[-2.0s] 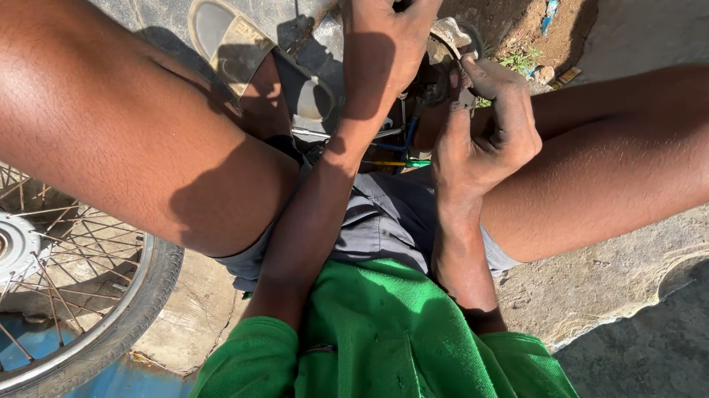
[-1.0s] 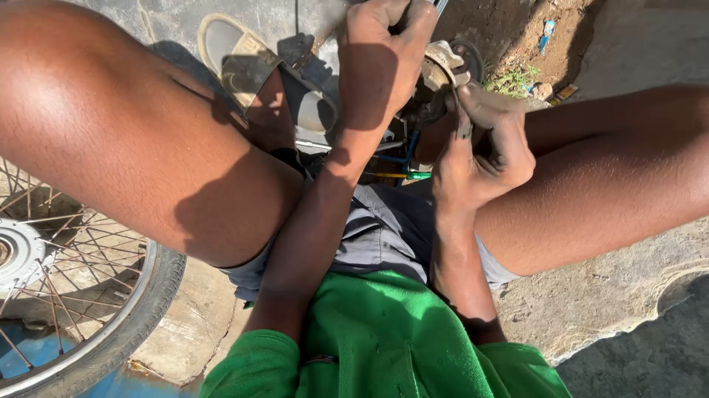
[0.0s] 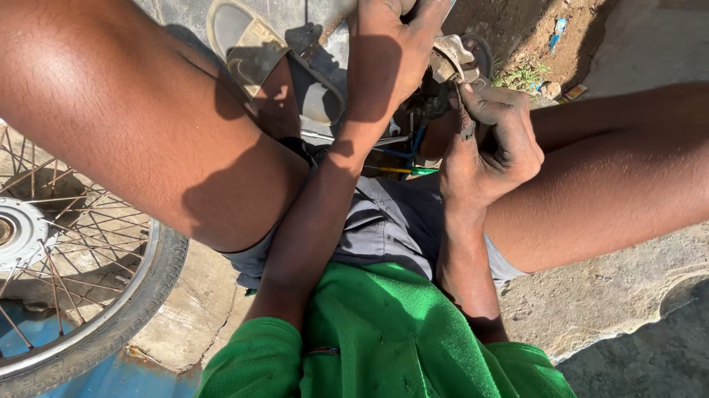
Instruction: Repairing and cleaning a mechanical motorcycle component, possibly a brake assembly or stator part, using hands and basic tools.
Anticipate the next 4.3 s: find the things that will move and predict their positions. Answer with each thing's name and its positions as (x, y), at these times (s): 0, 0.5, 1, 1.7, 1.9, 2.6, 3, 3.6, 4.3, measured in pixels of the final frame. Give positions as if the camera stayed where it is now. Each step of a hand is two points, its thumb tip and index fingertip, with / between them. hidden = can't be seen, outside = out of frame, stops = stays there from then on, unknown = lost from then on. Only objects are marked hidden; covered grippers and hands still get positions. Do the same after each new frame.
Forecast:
round metal drum brake assembly with cable: (436, 69) (434, 60) (444, 44) (463, 59) (450, 64) (430, 67) (441, 68) (424, 71) (470, 177)
small piece of brown sandpaper: (464, 115) (470, 98) (477, 121) (511, 122) (477, 112) (530, 145) (462, 146) (444, 153) (581, 200)
left hand: outside/(424, 7) (405, 27)/(404, 32) outside (429, 4)/(435, 17) (433, 2)/(441, 18) (404, 14)/(406, 29) (433, 15)/(430, 18) outside/(413, 2) (501, 49)/(487, 84)
right hand: (463, 104)/(467, 92) (468, 91)/(472, 84) (479, 104)/(479, 105) (500, 102)/(503, 106) (479, 104)/(487, 94) (507, 125)/(514, 131) (460, 139)/(466, 133) (451, 160)/(454, 143) (561, 197)/(570, 195)

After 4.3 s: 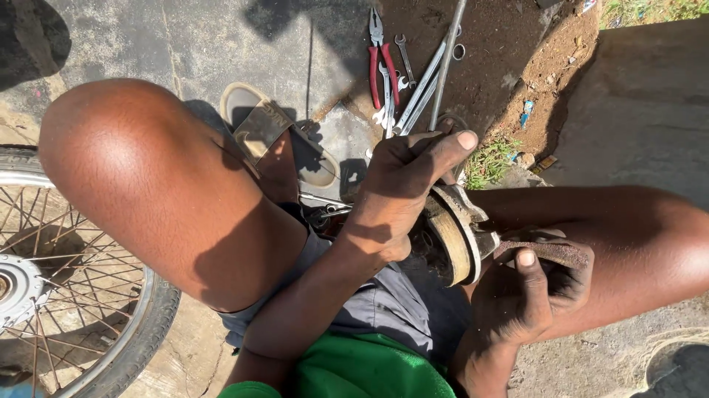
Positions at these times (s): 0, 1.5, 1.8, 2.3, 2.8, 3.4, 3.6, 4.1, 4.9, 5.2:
round metal drum brake assembly with cable: (449, 232) (435, 209) (429, 193) (426, 186) (429, 184) (428, 184) (431, 182) (427, 180) (425, 177) (424, 175)
small piece of brown sandpaper: (543, 252) (526, 242) (477, 229) (475, 212) (468, 204) (457, 185) (447, 181) (443, 176) (438, 169) (445, 178)
left hand: (467, 133)/(458, 158) (455, 159)/(445, 160) (437, 126)/(436, 145) (434, 118)/(431, 144) (437, 123)/(419, 147) (439, 126)/(415, 140) (434, 125)/(412, 146) (427, 124)/(403, 144) (430, 120)/(405, 138) (428, 117)/(407, 136)
right hand: (526, 249)/(534, 248) (525, 249)/(520, 252) (482, 235)/(481, 233) (491, 213)/(480, 204) (475, 207)/(480, 208) (462, 189)/(468, 193) (452, 191)/(458, 187) (450, 193)/(456, 176) (448, 195)/(443, 176) (444, 182)/(441, 175)

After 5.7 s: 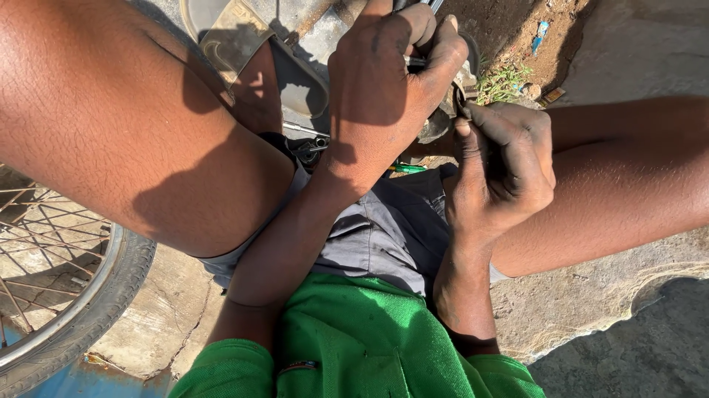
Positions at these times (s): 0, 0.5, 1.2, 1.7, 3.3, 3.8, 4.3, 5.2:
round metal drum brake assembly with cable: (445, 105) (446, 104) (445, 92) (433, 93) (448, 83) (444, 98) (443, 74) (448, 77)
small piece of brown sandpaper: (461, 104) (457, 108) (443, 106) (451, 122) (466, 95) (470, 112) (487, 88) (469, 120)
left hand: (454, 24)/(419, 54) (453, 28)/(417, 66) (451, 23)/(447, 19) (432, 11)/(420, 30) (432, 28)/(427, 23) (423, 21)/(424, 12) (421, 13)/(422, 15) outside
right hand: (463, 117)/(474, 102) (463, 128)/(470, 96) (454, 121)/(458, 95) (447, 129)/(461, 124) (466, 118)/(481, 93) (469, 121)/(487, 96) (483, 112)/(501, 87) (474, 138)/(483, 115)

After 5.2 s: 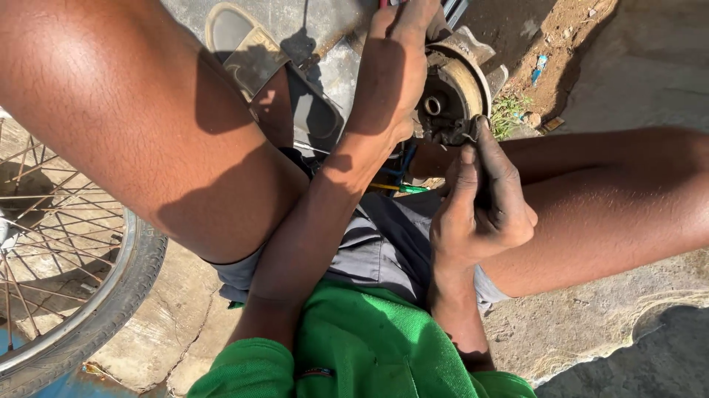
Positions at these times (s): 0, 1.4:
small piece of brown sandpaper: (474, 130) (480, 103)
left hand: outside (422, 28)/(427, 19)
right hand: (479, 148)/(487, 126) (474, 117)/(485, 109)

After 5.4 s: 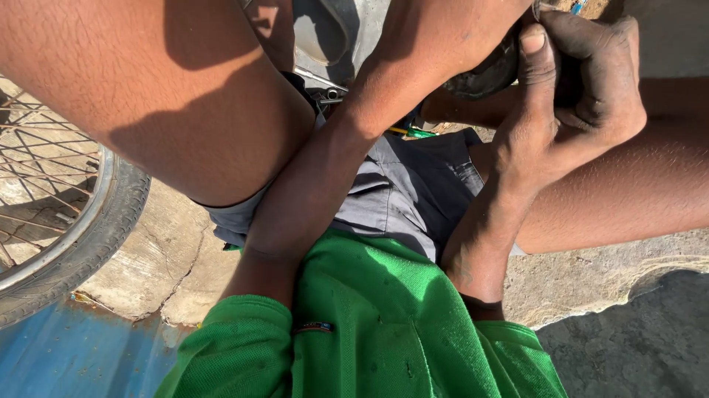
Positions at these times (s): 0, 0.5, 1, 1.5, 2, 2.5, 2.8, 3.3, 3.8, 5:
round metal drum brake assembly with cable: hidden (505, 54) (498, 56) (491, 58) (509, 49) (513, 3) (513, 20) (532, 18) (512, 98) (546, 118)
small piece of brown sandpaper: (534, 15) (545, 28) (516, 70) (522, 34) (537, 46) (531, 58) (545, 58) (588, 141) (688, 137) (606, 166)
right hand: (528, 30)/(542, 33) (541, 40)/(545, 47) (513, 70)/(526, 67) (521, 54)/(536, 50) (536, 60)/(547, 54) (545, 61)/(554, 58) (548, 66)/(562, 61) (589, 144)/(588, 149) outside/(671, 153) (630, 170)/(619, 167)

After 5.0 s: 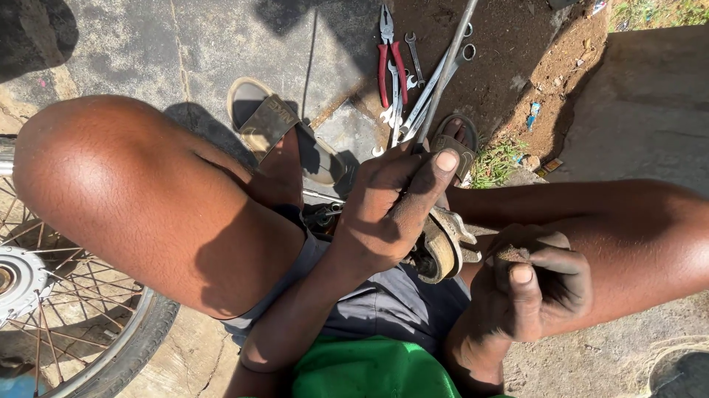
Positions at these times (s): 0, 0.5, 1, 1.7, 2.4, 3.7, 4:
round metal drum brake assembly with cable: (441, 241) (429, 207) (420, 182) (446, 154) (448, 165) (433, 153) (435, 153)
small piece of brown sandpaper: (512, 259) (439, 206) (425, 190) (483, 182) (479, 182) (463, 198) (463, 198)
left hand: (430, 186)/(450, 161) (427, 139)/(425, 126) (426, 114)/(411, 149) (433, 134)/(413, 98) (439, 136)/(437, 114) (437, 125)/(456, 113) (438, 132)/(455, 116)
right hand: (525, 262)/(524, 258) (445, 211)/(451, 206) (433, 201)/(442, 188) (497, 178)/(494, 172) (493, 178)/(486, 173) (439, 181)/(460, 165) (441, 179)/(456, 168)

